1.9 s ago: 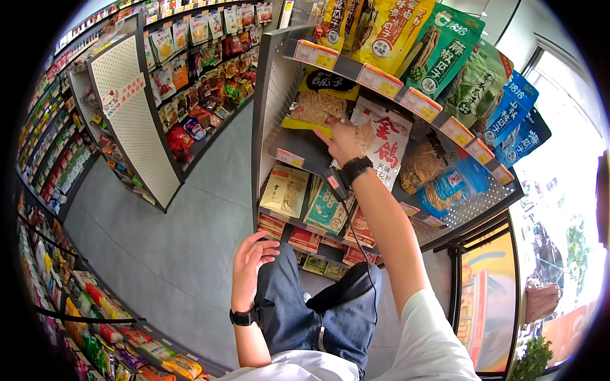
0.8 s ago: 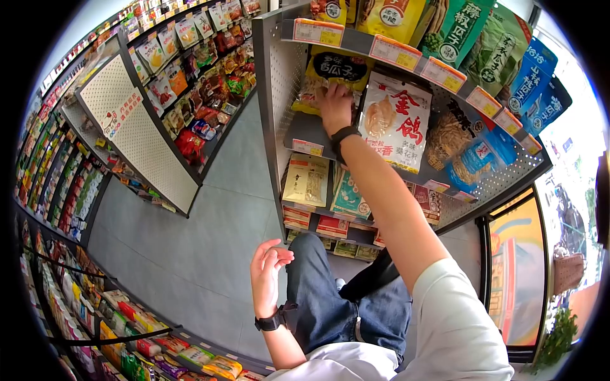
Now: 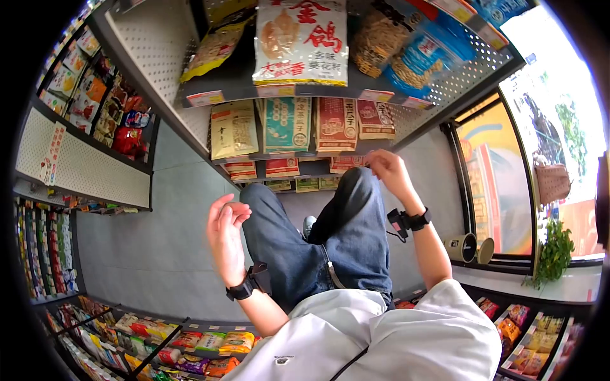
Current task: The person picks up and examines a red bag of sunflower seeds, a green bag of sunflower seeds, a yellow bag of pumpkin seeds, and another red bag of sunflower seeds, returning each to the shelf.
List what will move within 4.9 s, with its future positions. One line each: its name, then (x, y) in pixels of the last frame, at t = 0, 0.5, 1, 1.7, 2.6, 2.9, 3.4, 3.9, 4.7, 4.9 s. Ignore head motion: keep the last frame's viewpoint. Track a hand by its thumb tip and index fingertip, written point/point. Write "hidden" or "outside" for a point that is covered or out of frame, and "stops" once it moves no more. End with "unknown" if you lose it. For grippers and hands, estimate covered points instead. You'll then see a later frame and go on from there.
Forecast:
red and tan bag of sunflower seeds: (376, 118) (378, 115) (377, 115) (380, 112) (394, 138) (392, 162) (261, 152) (305, 172) (336, 164) (336, 164)
left hand: (228, 207)/(232, 195) (254, 209)/(258, 195) (253, 206)/(257, 192) (250, 204)/(255, 192) (250, 198)/(257, 189) (278, 192)/(285, 182) (286, 216)/(251, 189) (302, 221)/(272, 189) (328, 243)/(270, 181) (324, 249)/(269, 188)
right hand: (372, 163)/(366, 161) (371, 132)/(379, 127) (383, 129)/(379, 127) (381, 113)/(377, 117) (396, 158)/(403, 153) (404, 195)/(407, 185) (324, 218)/(315, 189) (347, 210)/(359, 144) (377, 201)/(390, 153) (378, 204)/(392, 154)

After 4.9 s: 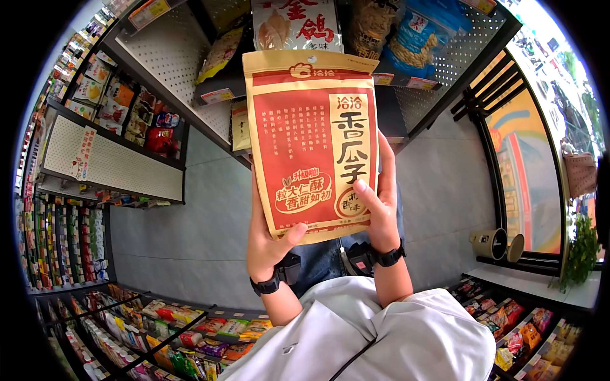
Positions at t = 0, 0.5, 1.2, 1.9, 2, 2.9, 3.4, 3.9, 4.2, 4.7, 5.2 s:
red and tan bag of sunflower seeds: (314, 144) (319, 142) (321, 143) (307, 152) (308, 150) (300, 155) (301, 157) (300, 158) (300, 159) stops
left hand: (305, 225)/(262, 170) (296, 221)/(263, 176) (294, 218)/(263, 176) (274, 204)/(274, 179) (273, 202)/(273, 178) (245, 204)/(268, 192) (249, 204)/(269, 195) (262, 208)/(275, 198) stops
right hand: (356, 180)/(376, 132) (361, 179)/(382, 132) (376, 165)/(383, 132) (361, 166)/(368, 133) (361, 166)/(368, 132) (357, 167)/(363, 133) (360, 167)/(363, 134) (361, 169)/(365, 135) (359, 166)/(364, 133) (355, 167)/(359, 134) (354, 169)/(358, 135)

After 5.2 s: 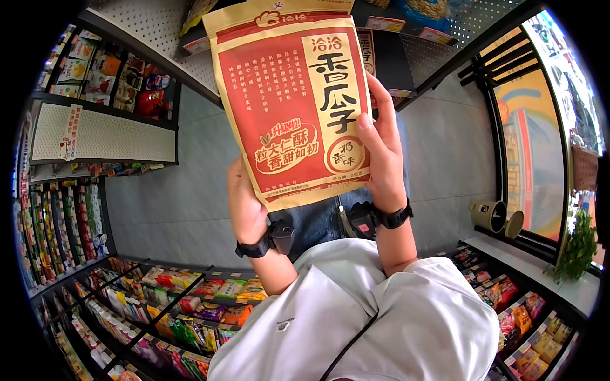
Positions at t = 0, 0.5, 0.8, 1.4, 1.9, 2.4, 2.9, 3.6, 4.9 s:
red and tan bag of sunflower seeds: (288, 104) (291, 104) (294, 105) (299, 102) (310, 97) (307, 97) (305, 97) (298, 101) (305, 99)
left hand: (251, 164)/(265, 154) (251, 169)/(263, 152) (256, 160)/(273, 159) (253, 157)/(274, 155) (262, 168)/(277, 142) (256, 155)/(278, 143) (257, 160)/(277, 144) (256, 164)/(271, 145) (251, 153)/(266, 141)
right hand: (360, 112)/(365, 76) (364, 113)/(365, 77) (368, 110)/(368, 76) (372, 111)/(372, 77) (380, 109)/(383, 76) (377, 110)/(379, 75) (373, 109)/(378, 74) (365, 108)/(367, 76) (368, 111)/(374, 75)

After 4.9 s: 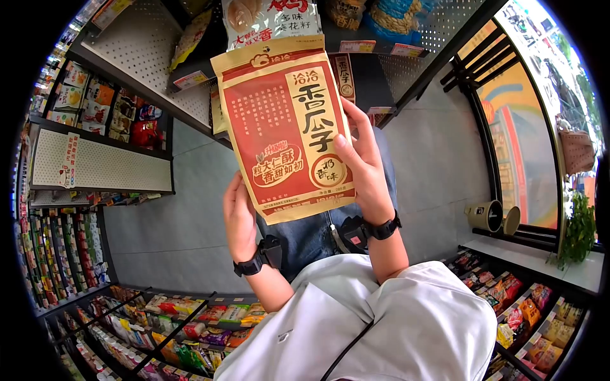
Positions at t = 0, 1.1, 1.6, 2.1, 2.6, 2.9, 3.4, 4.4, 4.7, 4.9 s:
red and tan bag of sunflower seeds: (284, 129) (300, 117) (291, 123) (277, 122) (266, 120) (262, 121) (264, 121) stops
left hand: (241, 181)/(254, 169) (293, 212)/(270, 164) (285, 208)/(255, 157) (266, 183)/(229, 151) (263, 190)/(223, 158) (257, 196)/(220, 162) (261, 195)/(224, 160) stops
right hand: (338, 135)/(343, 100) (354, 125)/(360, 95) (351, 128)/(350, 97) (318, 164)/(342, 99) (316, 175)/(329, 108) (315, 183)/(326, 108) (324, 167)/(331, 107) (329, 160)/(335, 103) stops

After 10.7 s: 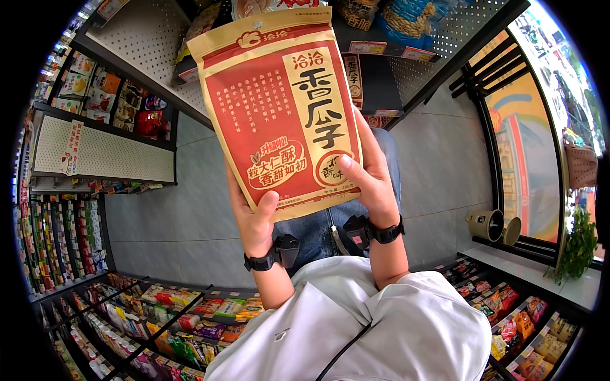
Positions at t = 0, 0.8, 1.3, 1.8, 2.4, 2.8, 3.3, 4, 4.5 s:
red and tan bag of sunflower seeds: (279, 113) (277, 115) (305, 119) (334, 123) (328, 140) (286, 127) (281, 120) (289, 116) (294, 114)
right hand: (338, 158)/(345, 107) (337, 160)/(345, 107) (320, 150)/(345, 108) (353, 142)/(354, 117) (358, 155)/(349, 123) (320, 166)/(329, 111) (321, 161)/(339, 104) (329, 159)/(345, 105) (331, 155)/(348, 106)

